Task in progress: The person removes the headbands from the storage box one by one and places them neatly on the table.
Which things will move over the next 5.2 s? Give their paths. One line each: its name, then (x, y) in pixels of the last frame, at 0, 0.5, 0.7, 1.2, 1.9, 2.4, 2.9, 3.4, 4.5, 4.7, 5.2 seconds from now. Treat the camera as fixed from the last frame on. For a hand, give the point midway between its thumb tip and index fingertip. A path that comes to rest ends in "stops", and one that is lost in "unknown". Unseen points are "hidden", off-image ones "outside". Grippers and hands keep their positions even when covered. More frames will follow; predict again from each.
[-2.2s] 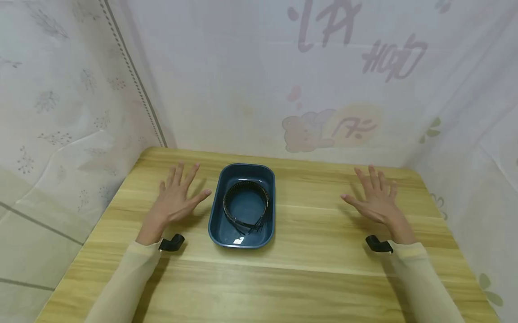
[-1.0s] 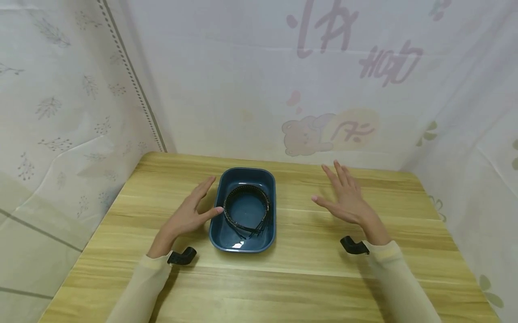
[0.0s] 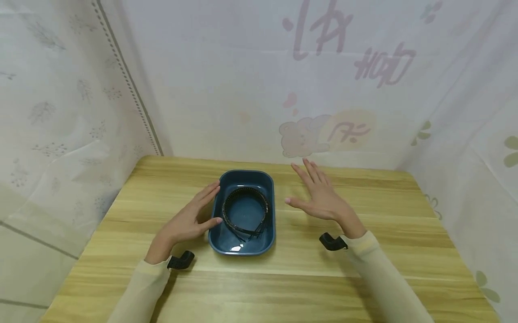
black toothed headband: (245, 207) (245, 207) (245, 207) (245, 207) (245, 207) (245, 207) (245, 208) (246, 207) (256, 196) (260, 193) (272, 186)
right hand: (284, 182) (272, 184) (267, 185) (256, 186) (241, 184) (237, 186) (241, 191) (241, 189) (261, 178) (265, 177) (281, 173)

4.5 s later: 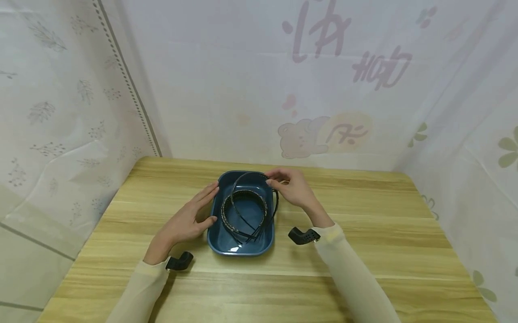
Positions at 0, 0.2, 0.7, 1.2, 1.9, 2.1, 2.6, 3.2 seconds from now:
black toothed headband: (255, 196) (259, 194) (271, 187) (286, 182) (295, 179) stops
right hand: (260, 179) (264, 178) (280, 175) (296, 173) (306, 174) stops

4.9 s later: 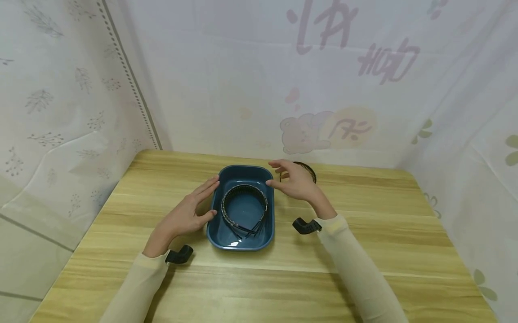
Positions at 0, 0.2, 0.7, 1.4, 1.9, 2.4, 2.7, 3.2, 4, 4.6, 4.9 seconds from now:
black toothed headband with beige decorations: (244, 206) (244, 206) (244, 206) (244, 207) (245, 205) (247, 202) (248, 197) (256, 188) (279, 178) (304, 173) (313, 174)
right hand: (262, 174) (254, 175) (243, 181) (241, 188) (240, 185) (244, 181) (249, 177) (261, 170) (287, 163) (312, 162) (322, 165)

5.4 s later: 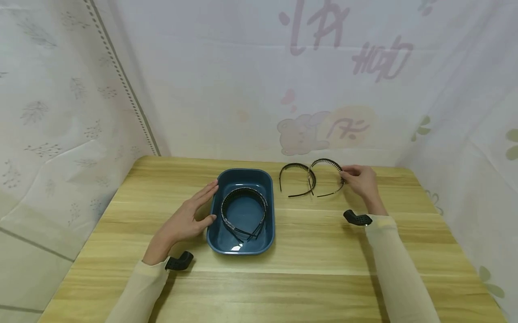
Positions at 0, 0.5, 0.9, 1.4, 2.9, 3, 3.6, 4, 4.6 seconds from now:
black toothed headband with beige decorations: (326, 177) (335, 181) stops
right hand: (337, 171) (346, 177) (347, 179) (347, 179) (313, 172) (310, 172) (293, 174) (279, 177) (257, 180)

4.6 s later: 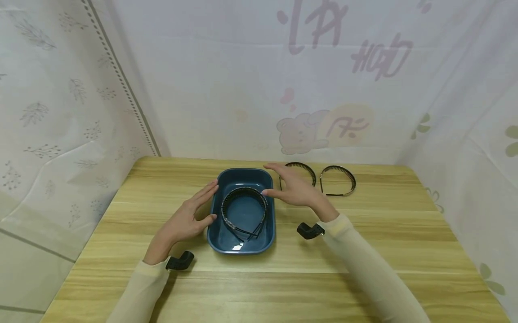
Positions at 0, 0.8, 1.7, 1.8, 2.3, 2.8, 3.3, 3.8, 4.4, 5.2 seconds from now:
black toothed headband with pale decorations: (244, 210) (244, 210) (244, 210) (244, 210) (243, 208) (244, 205) (248, 199) (260, 193) (279, 182) (313, 177)
right hand: (257, 179) (235, 182) (236, 189) (237, 190) (237, 188) (240, 185) (249, 178) (263, 173) (286, 167) (322, 165)

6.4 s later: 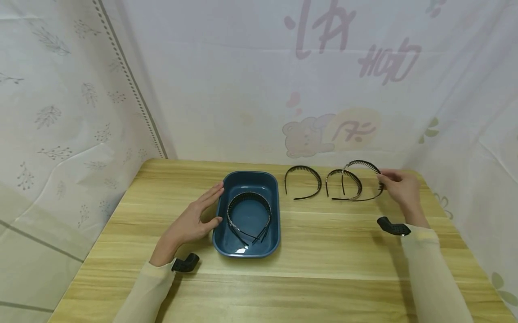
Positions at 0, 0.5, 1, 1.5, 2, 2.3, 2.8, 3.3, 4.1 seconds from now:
black toothed headband with pale decorations: (363, 180) (377, 183) (384, 185) stops
right hand: (374, 174) (390, 179) (398, 183) (396, 188) (395, 184) (391, 176) (377, 171) (357, 169) (328, 171)

